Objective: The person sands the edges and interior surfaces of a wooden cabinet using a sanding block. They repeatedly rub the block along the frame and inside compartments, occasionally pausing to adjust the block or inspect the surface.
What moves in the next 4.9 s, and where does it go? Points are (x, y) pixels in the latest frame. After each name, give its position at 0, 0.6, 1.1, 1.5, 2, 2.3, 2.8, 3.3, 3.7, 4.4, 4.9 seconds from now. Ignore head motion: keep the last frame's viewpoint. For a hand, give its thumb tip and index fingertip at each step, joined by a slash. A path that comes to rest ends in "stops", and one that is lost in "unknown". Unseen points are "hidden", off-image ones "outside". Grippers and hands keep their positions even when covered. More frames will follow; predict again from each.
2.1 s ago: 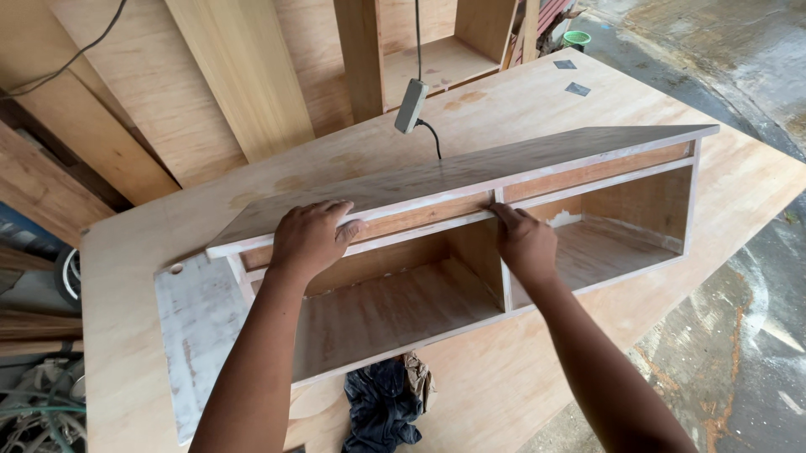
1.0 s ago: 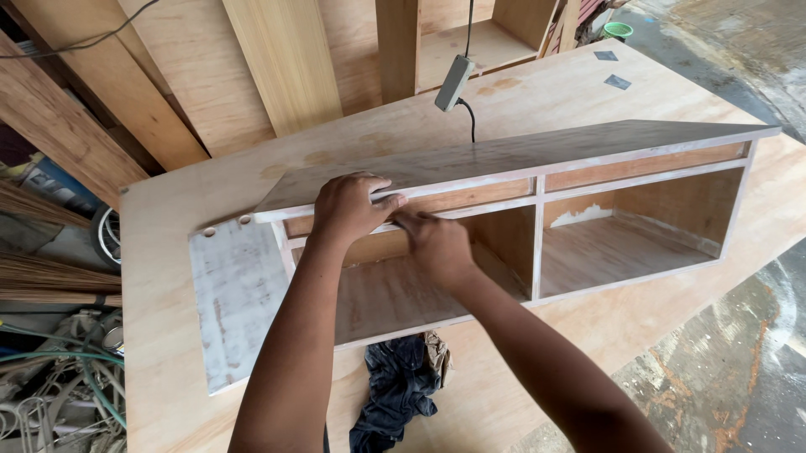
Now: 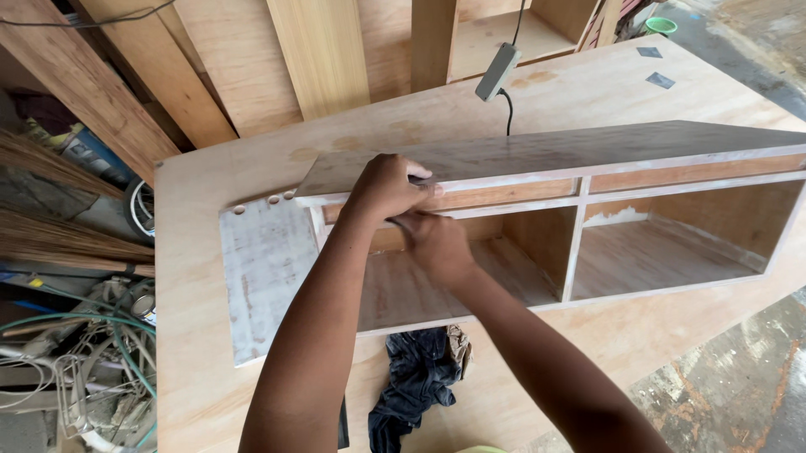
whitewashed wooden cabinet: (560, 216) (561, 216) (562, 212) (560, 218) (561, 212) (560, 212) (558, 211) (565, 207) (557, 207) (556, 228) (552, 259)
folded black and yellow sandpaper: (397, 221) (438, 214) (472, 208) (500, 203) (351, 222) (360, 221) (331, 232) (399, 223) (466, 241) (521, 257) (527, 327)
left hand: (435, 190)/(431, 175) (435, 192)/(430, 178) (434, 189)/(431, 177) (437, 188)/(431, 176) (379, 191)/(371, 181) (383, 193)/(370, 183) (384, 187)/(369, 179) (385, 182)/(372, 173) (388, 179)/(376, 171) (480, 222)/(475, 192) (504, 312)/(492, 274)
right hand: (402, 226)/(401, 223) (376, 234)/(379, 241) (370, 239)/(370, 245) (513, 219)/(503, 201) (365, 226)/(349, 223) (370, 225)/(357, 221) (336, 234)/(333, 237) (396, 228)/(389, 232) (461, 233)/(460, 238) (520, 250)/(518, 251) (528, 316)/(526, 317)

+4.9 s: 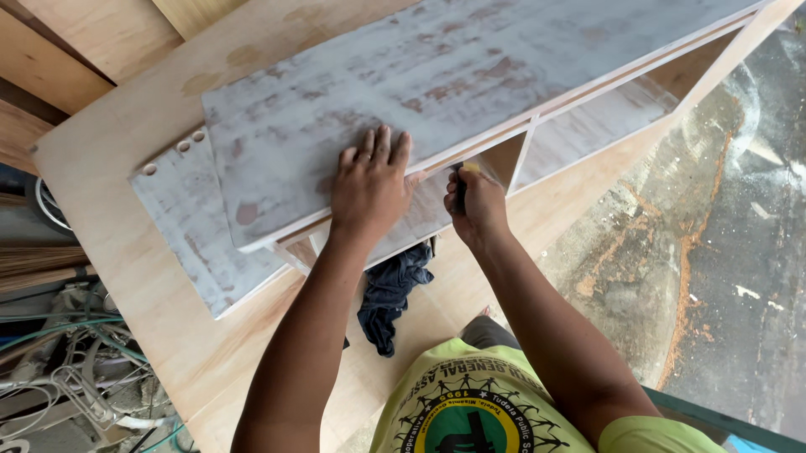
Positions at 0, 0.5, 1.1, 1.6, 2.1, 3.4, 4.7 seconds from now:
folded black and yellow sandpaper: (462, 182) (513, 189) (507, 193) (434, 225) (406, 239) (320, 320) (307, 324)
left hand: (426, 170)/(404, 135) (442, 210)/(422, 177) (388, 177)/(386, 168) (379, 178)/(383, 167) (285, 225)/(304, 209) (194, 245)/(192, 225) (297, 309)/(297, 298)
right hand: (460, 171)/(458, 174) (504, 182)/(506, 183) (503, 183)/(500, 185) (428, 213)/(421, 219) (396, 234)/(395, 235) (315, 322)/(315, 315) (293, 338)/(288, 315)

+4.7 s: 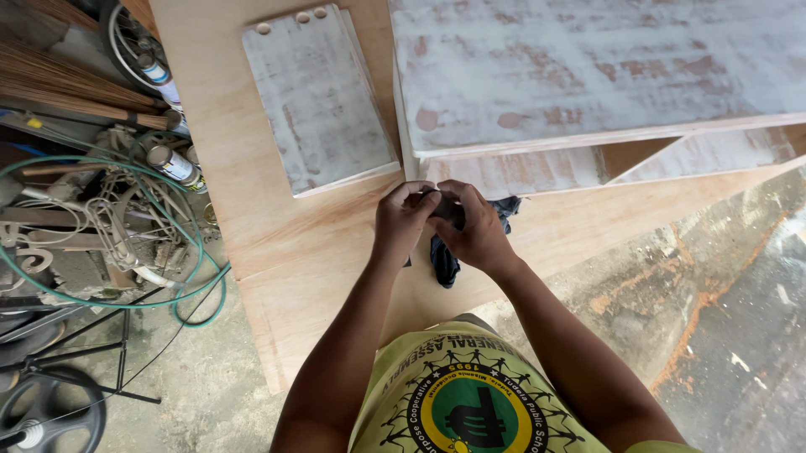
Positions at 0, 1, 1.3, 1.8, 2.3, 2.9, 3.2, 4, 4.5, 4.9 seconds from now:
whitewashed wooden cabinet: (611, 86) (611, 86) (611, 86) (611, 86) (611, 86) (611, 86) (611, 86) (611, 86) outside outside
folded black and yellow sandpaper: (445, 208) (443, 172) (443, 165) (453, 162) (456, 160) (457, 167) (456, 196) (475, 166) (451, 43) (429, 9)
left hand: (436, 192)/(433, 184) (423, 159)/(415, 162) (373, 124)/(373, 124) (402, 125)/(398, 115) (405, 125)/(399, 118) (400, 136)/(393, 125) (438, 192)/(441, 191) (427, 135)/(437, 108) outside outside
right hand: (433, 214)/(441, 189) (447, 175)/(441, 156) (447, 162)/(439, 152) (457, 163)/(447, 167) (463, 161)/(454, 164) (454, 166)/(440, 153) (454, 193)/(451, 190) (466, 160)/(458, 150) (462, 33)/(451, 36) (446, 9)/(430, 9)

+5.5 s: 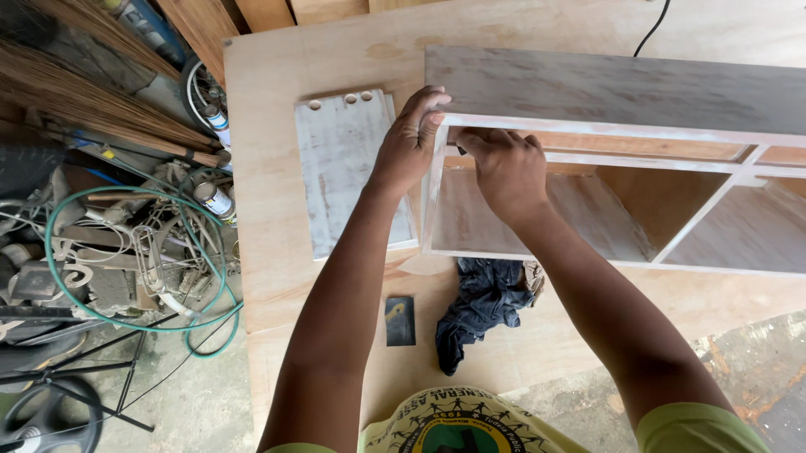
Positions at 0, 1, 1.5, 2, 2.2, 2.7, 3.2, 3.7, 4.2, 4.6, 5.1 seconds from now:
whitewashed wooden cabinet: (655, 154) (670, 146) (668, 146) (674, 145) (673, 146) (672, 145) (669, 143) (670, 142) (670, 144) (678, 146) (706, 147)
folded black and yellow sandpaper: (461, 146) (454, 120) (451, 123) (466, 124) (456, 119) (452, 121) (471, 122) (460, 117) (525, 125) (465, 123) (596, 134)
left hand: (437, 109)/(447, 97) (439, 86)/(450, 76) (437, 88)/(448, 77) (440, 84)/(450, 76) (439, 81)/(449, 75) (438, 84)/(448, 75) (439, 83)/(448, 74) (439, 79)/(449, 73) (440, 86)/(450, 77) (439, 81)/(450, 73) (442, 70)/(452, 63)
right hand: (479, 144)/(462, 139) (466, 132)/(460, 125) (460, 130)/(453, 124) (473, 129)/(471, 126) (465, 127)/(461, 122) (462, 129)/(453, 124) (481, 126)/(477, 124) (467, 120)/(465, 123) (536, 132)/(520, 120) (476, 126)/(466, 124) (601, 141)/(596, 132)

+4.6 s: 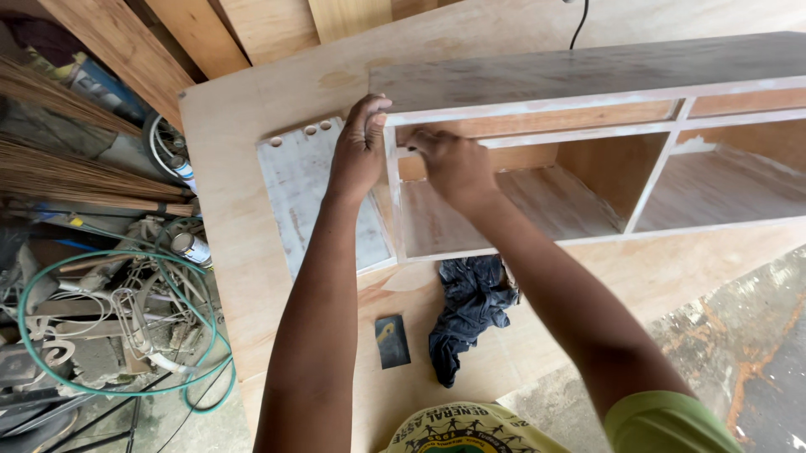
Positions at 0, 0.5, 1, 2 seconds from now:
whitewashed wooden cabinet: (611, 136) (637, 132) (634, 131) (654, 136)
folded black and yellow sandpaper: (412, 143) (537, 134) (404, 137) (569, 121)
right hand: (423, 145)/(413, 145) (543, 140)/(537, 132) (415, 141)/(410, 138) (565, 144)/(580, 131)

